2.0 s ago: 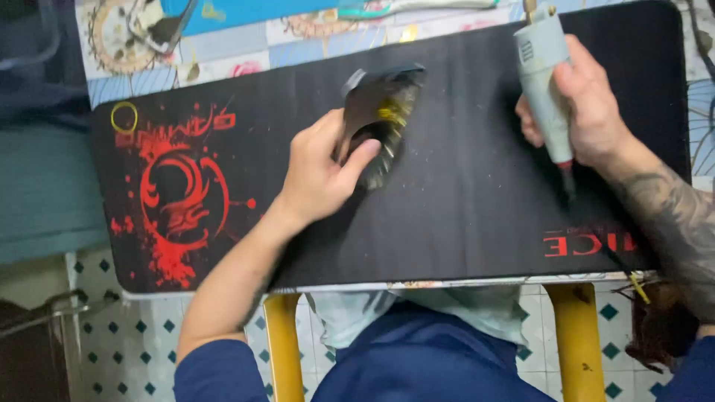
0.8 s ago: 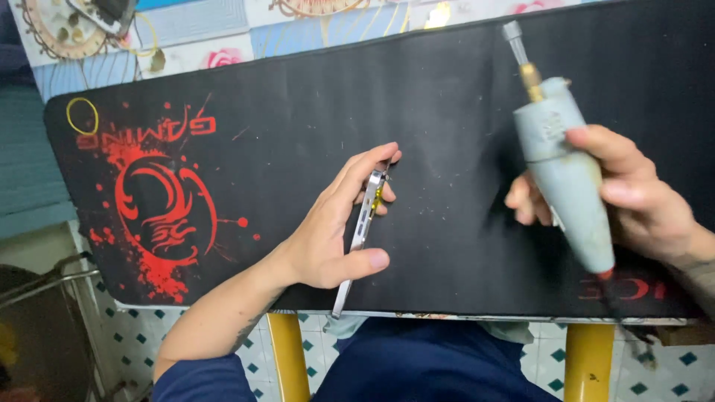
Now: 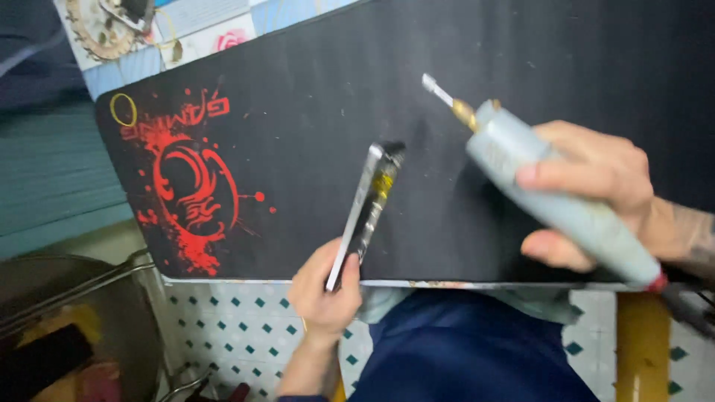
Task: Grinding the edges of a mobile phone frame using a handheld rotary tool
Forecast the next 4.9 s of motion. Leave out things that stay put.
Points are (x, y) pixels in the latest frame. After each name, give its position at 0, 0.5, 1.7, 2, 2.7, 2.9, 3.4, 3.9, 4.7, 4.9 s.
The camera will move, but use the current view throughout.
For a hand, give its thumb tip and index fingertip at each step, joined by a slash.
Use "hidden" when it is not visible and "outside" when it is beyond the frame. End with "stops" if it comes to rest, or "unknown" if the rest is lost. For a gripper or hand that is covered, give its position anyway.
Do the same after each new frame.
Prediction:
black phone frame with silver edges: (365, 214) (377, 226) (374, 218) stops
grey handheld rotary tool: (550, 192) (521, 234) (495, 224) (497, 222) (498, 231) (496, 216) (497, 219) (495, 224) (497, 223) (499, 230)
left hand: (348, 253)/(348, 247) (357, 238)/(354, 231) (354, 225)/(356, 221) (357, 223)/(355, 218) (353, 228)/(355, 224) (352, 229)/(355, 227) (353, 230)/(355, 226) (352, 227)/(353, 223) stops
right hand: (529, 246)/(526, 176) (520, 264)/(496, 196) (496, 224)/(466, 200) (491, 259)/(476, 191) (504, 267)/(479, 200) (488, 244)/(469, 192) (498, 228)/(468, 197) (498, 235)/(468, 201) (500, 247)/(470, 197) (509, 257)/(475, 202)

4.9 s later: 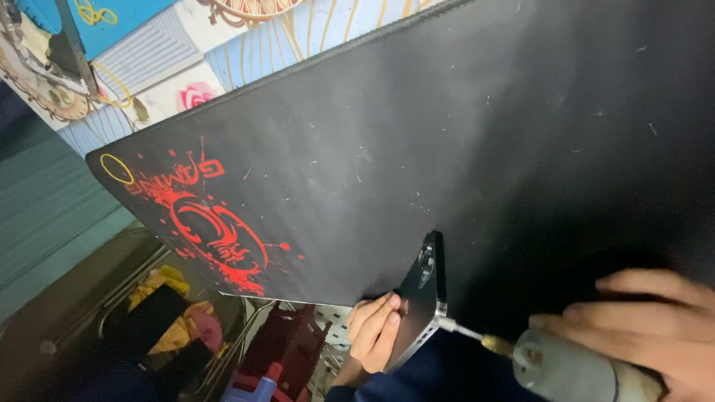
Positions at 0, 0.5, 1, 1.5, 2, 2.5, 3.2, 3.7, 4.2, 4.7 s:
grey handheld rotary tool: (579, 372) (581, 365) (580, 361) (580, 359) (580, 360) (580, 360) (577, 367) (575, 364) (572, 357) (576, 362)
right hand: outside/(546, 321) outside/(547, 318) outside/(550, 317) outside/(556, 313) outside/(552, 310) outside/(552, 311) outside/(540, 314) outside/(536, 314) outside/(535, 310) outside/(542, 316)

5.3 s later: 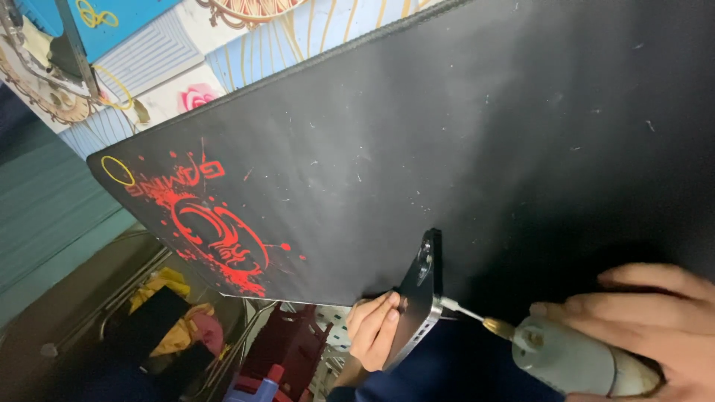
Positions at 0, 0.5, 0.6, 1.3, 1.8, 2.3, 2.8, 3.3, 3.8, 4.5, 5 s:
right hand: outside/(543, 308) outside/(543, 315) outside/(545, 316) outside/(534, 324) outside/(534, 323) (568, 400)/(539, 305) (558, 395)/(536, 300) (561, 400)/(539, 304) outside/(547, 309) outside/(543, 315) outside/(538, 309)

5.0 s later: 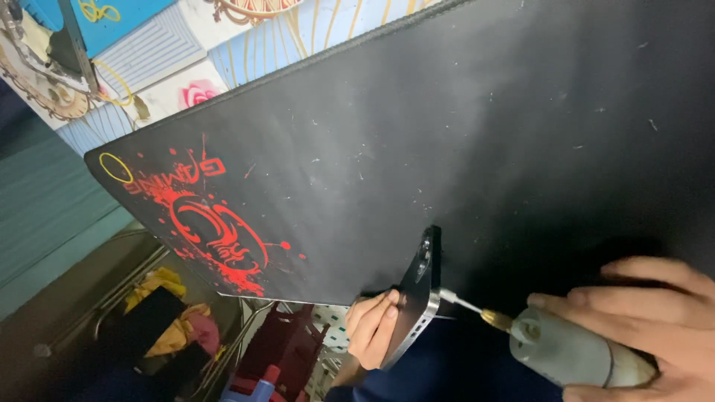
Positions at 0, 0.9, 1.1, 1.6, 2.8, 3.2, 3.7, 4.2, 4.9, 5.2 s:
right hand: outside/(540, 307) outside/(545, 308) outside/(540, 315) (558, 389)/(536, 304) outside/(536, 304) outside/(534, 310) outside/(534, 313) outside/(540, 315) outside/(541, 320) outside/(537, 320)

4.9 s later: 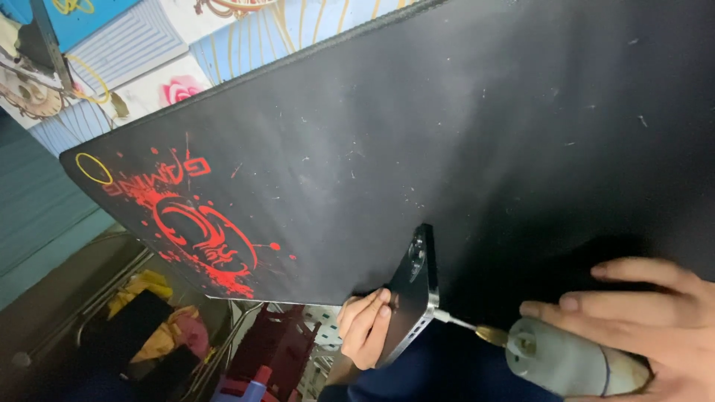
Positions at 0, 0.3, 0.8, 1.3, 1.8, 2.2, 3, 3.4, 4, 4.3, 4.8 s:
right hand: outside/(533, 318) outside/(530, 318) outside/(540, 315) outside/(534, 321) outside/(537, 313) (564, 401)/(538, 303) outside/(532, 312) outside/(536, 306) outside/(533, 310) outside/(539, 313) (564, 401)/(538, 303)

